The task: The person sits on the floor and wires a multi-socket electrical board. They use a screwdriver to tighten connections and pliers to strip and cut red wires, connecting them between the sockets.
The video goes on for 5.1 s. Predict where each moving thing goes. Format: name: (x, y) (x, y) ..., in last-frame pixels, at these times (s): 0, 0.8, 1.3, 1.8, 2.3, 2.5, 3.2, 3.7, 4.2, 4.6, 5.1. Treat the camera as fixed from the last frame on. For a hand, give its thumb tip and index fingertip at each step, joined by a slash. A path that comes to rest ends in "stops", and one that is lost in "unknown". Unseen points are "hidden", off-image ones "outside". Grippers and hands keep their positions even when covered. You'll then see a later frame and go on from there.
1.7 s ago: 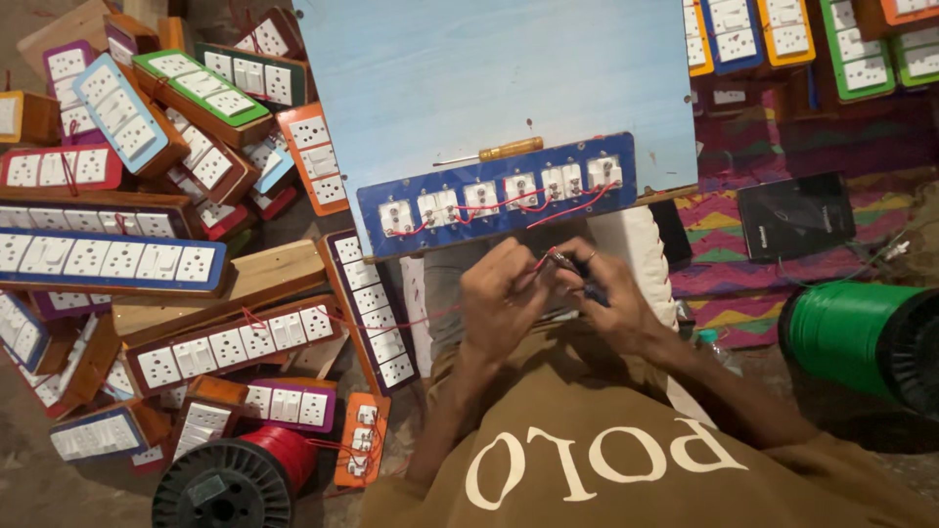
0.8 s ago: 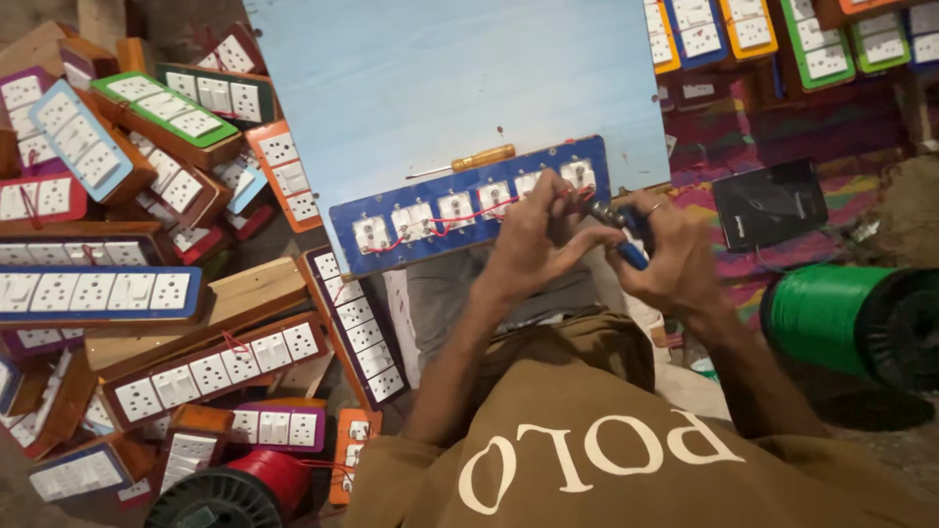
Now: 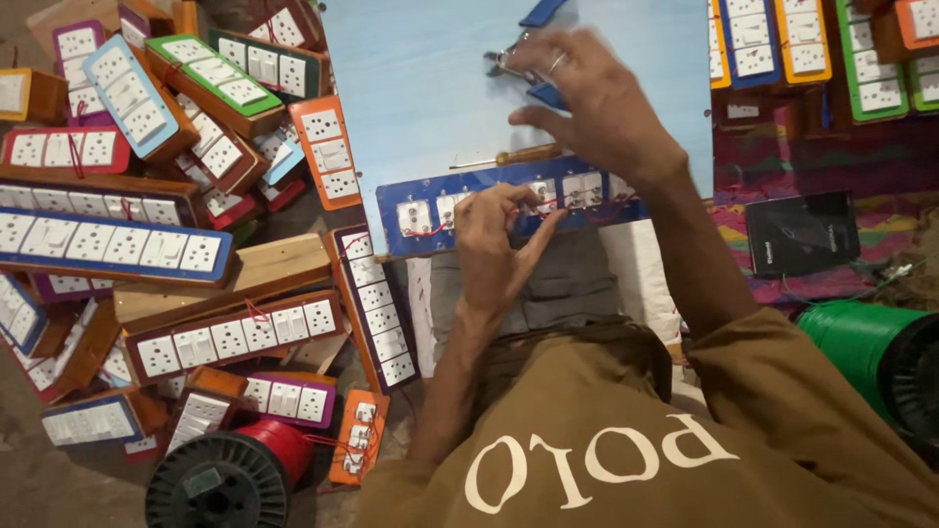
yellow-handled screwdriver: (511, 157) (618, 200) (598, 225) (666, 149) (592, 224) (598, 240) (604, 240) (604, 245) (627, 243) (619, 236) (612, 227)
red wire: (536, 213) (565, 211) (570, 214) (576, 218) (570, 206) (571, 209) (572, 213) (546, 227) (584, 204) (565, 206) (555, 201)
left hand: (558, 213)/(528, 200) (573, 219)/(562, 203) (570, 226)/(545, 217) (574, 212)/(553, 216) (562, 212)/(541, 218) (562, 214)/(541, 221) (521, 237)/(530, 230) (515, 252)/(518, 240) (559, 226)/(567, 204) (542, 226)/(544, 208) (540, 221)/(536, 205)
right hand: (513, 122)/(516, 69) (606, 200)/(625, 153) (616, 238)/(617, 204) (686, 184)/(694, 128) (600, 231)/(597, 212) (599, 237)/(603, 214) (587, 227)/(600, 213) (586, 236)/(595, 221) (598, 215)/(611, 201) (579, 213)/(590, 203) (570, 200)/(580, 188)

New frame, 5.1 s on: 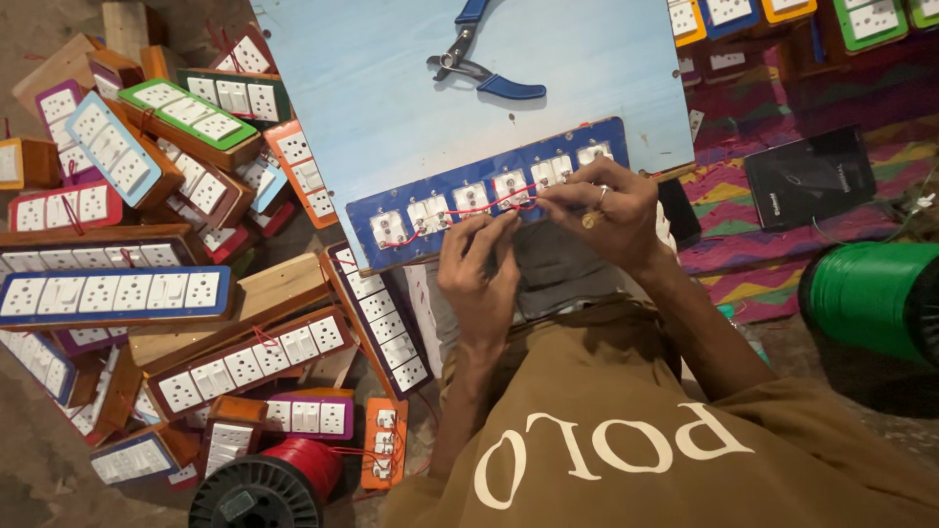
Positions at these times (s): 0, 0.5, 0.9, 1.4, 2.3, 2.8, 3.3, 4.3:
blue-handled wire stripper pliers: (474, 57) (474, 57) (474, 57) (474, 57) (474, 57) (474, 57) (474, 57) (660, 38)
yellow-handled screwdriver: (591, 220) (595, 217) (591, 216) (597, 176) (575, 176) (587, 206) (576, 233) (494, 144)
red wire: (525, 204) (526, 199) (530, 197) (529, 200) (536, 192) (533, 197) (530, 212) (457, 224)
left hand: (514, 227)/(505, 213) (511, 239)/(515, 203) (516, 219)/(520, 186) (536, 209)/(509, 183) (521, 232)/(529, 180) (525, 226)/(526, 182) (528, 222)/(516, 203) (466, 233)/(453, 218)
right hand: (543, 199)/(549, 187) (545, 198)/(551, 186) (544, 207)/(545, 185) (581, 199)/(608, 168) (564, 219)/(548, 210) (570, 223)/(553, 197) (573, 231)/(559, 214) (647, 79)/(613, 105)

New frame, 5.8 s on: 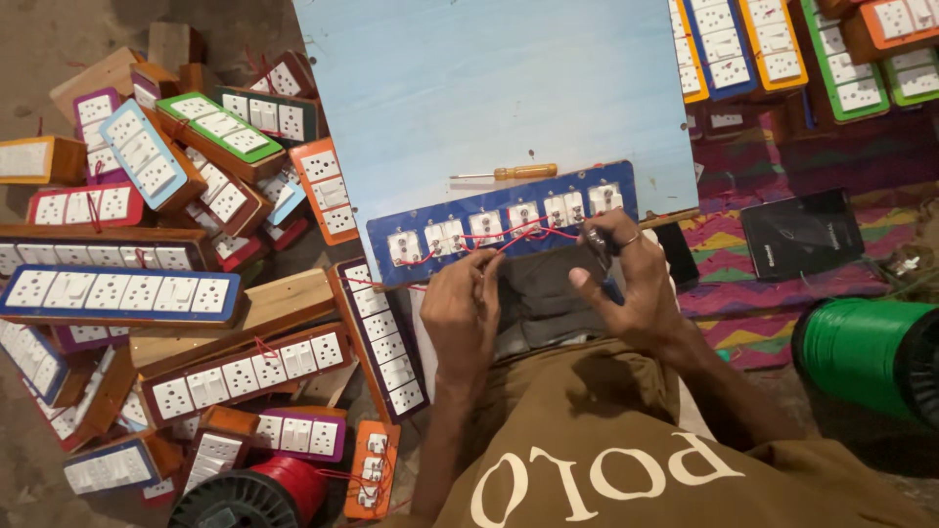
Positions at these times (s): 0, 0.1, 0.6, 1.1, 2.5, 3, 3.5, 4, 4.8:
blue-handled wire stripper pliers: (602, 261) (595, 263) (580, 242) (591, 244) (525, 98) stops
yellow-handled screwdriver: (509, 173) (509, 173) (509, 173) (509, 173) (554, 199) (560, 218) (566, 234) (572, 250) (540, 263)
red wire: (502, 249) (506, 247) (531, 230) (529, 235) (486, 223) (487, 229) (514, 244) (517, 234) (478, 233)
left hand: (500, 255)/(488, 248) (503, 257)/(490, 249) (522, 231)/(517, 231) (559, 249)/(530, 231) (495, 244)/(466, 258) (494, 242)/(473, 231) (498, 258)/(479, 238) (507, 247)/(480, 244) (455, 268)/(453, 247)
right hand: (575, 272)/(591, 236) (570, 271)/(589, 237) (572, 261)/(587, 190) (584, 264)/(592, 218) (530, 205)/(542, 186) (516, 229)/(505, 234) (502, 277)/(484, 271) (537, 252)/(546, 229) (504, 242)/(507, 233)

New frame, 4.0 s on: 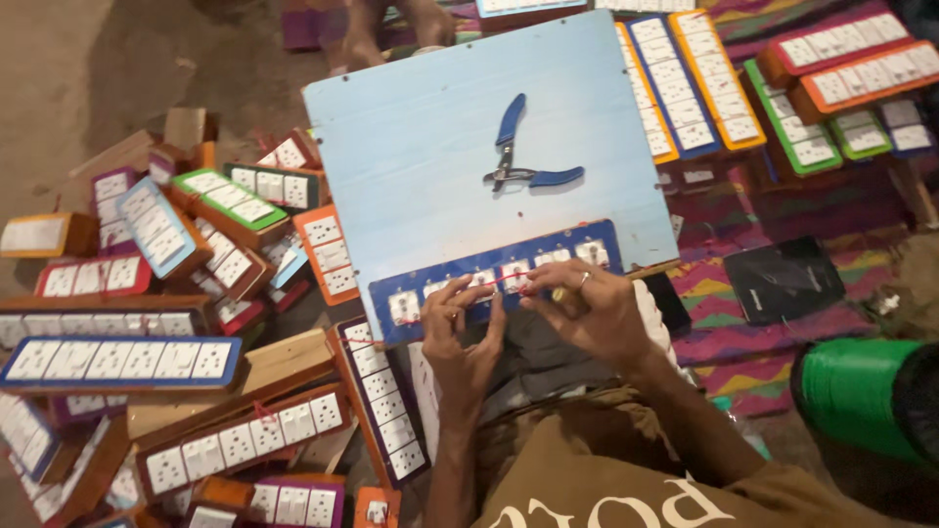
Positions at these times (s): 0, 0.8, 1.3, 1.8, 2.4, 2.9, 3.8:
yellow-handled screwdriver: (559, 295) (530, 308) (526, 308) (529, 308) (527, 308) (553, 263) (529, 276)
red wire: (506, 283) (470, 284) (474, 290) (473, 288) (476, 285) (474, 289) (468, 289)
left hand: (498, 296)/(472, 294) (450, 318)/(447, 298) (464, 325)/(460, 301) (462, 330)/(460, 300) (469, 316)/(465, 287) (489, 301)/(458, 289) (477, 304)/(439, 288)
right hand: (526, 299)/(533, 278) (495, 290)/(497, 282) (490, 291)/(490, 282) (491, 290)/(492, 279) (489, 291)/(487, 280) (528, 275)/(555, 245) (488, 305)/(481, 296)

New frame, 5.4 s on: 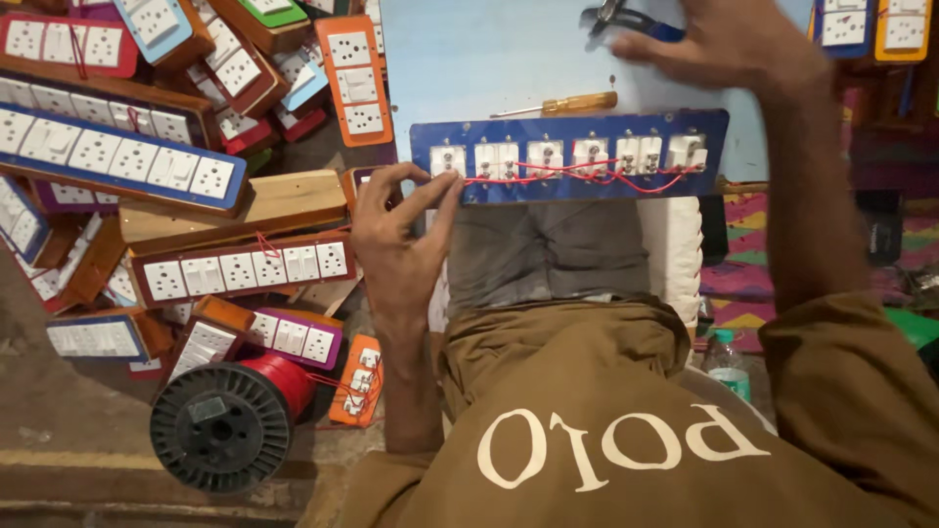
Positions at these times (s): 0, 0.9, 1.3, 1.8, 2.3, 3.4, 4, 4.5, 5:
blue-handled wire stripper pliers: (631, 18) (481, 228) (520, 246) (575, 253) (624, 223) (664, 176) (572, 4) stops
yellow-handled screwdriver: (560, 106) (560, 106) (560, 106) (560, 106) (560, 106) (560, 106) (634, 83) (528, 114) hidden
red wire: (467, 180) (455, 184) (483, 205) (474, 211) (569, 174) (519, 161) (443, 175) (453, 181) (457, 181)
left hand: (459, 189)/(448, 170) (453, 201)/(440, 192) (482, 240)/(471, 224) (471, 216)/(438, 217) (559, 180)/(517, 185) (576, 216)/(518, 199) (451, 171)/(422, 169) (442, 191)/(421, 187) (472, 195)/(448, 181)
right hand: (638, 76)/(646, 22) (474, 246)/(476, 225) (510, 259)/(521, 221) (545, 255)/(556, 217) (594, 239)/(610, 161) (608, 192)/(645, 144) (605, 79)/(630, 45) (491, 131)/(503, 94) (455, 224)/(448, 214)

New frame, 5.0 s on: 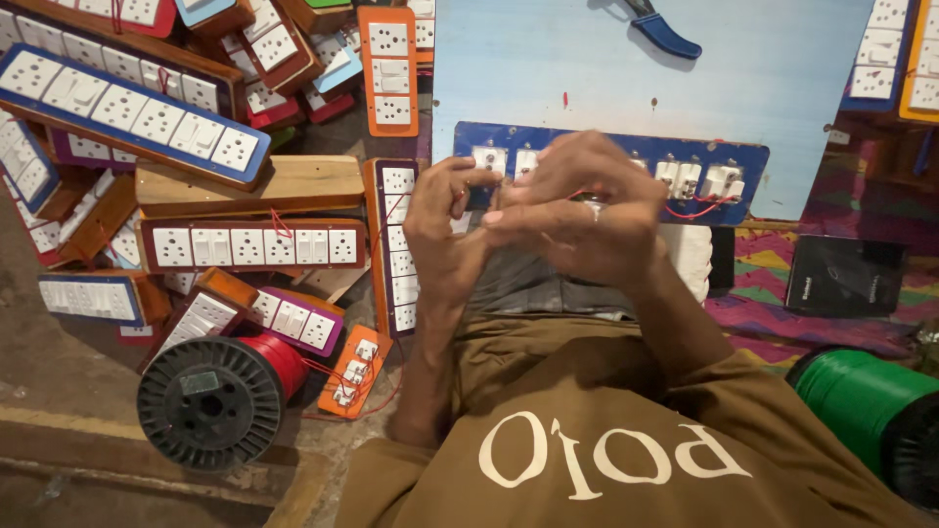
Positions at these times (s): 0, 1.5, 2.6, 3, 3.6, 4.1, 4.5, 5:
red wire: (496, 185) (496, 189) (501, 175) (498, 176) (503, 175) (503, 178) (517, 181) (506, 183)
left hand: (502, 201)/(482, 185) (476, 212)/(477, 189) (468, 214)/(489, 162) (480, 180)/(478, 162) (480, 191)/(491, 168) (483, 190)/(489, 169) (496, 196)/(507, 167) (494, 202)/(504, 167)
right hand: (493, 226)/(495, 215) (513, 194)/(519, 178) (513, 183)/(521, 167) (511, 183)/(521, 165) (515, 186)/(523, 167) (516, 185)/(526, 168) (525, 199)/(541, 129) (516, 190)/(527, 188)

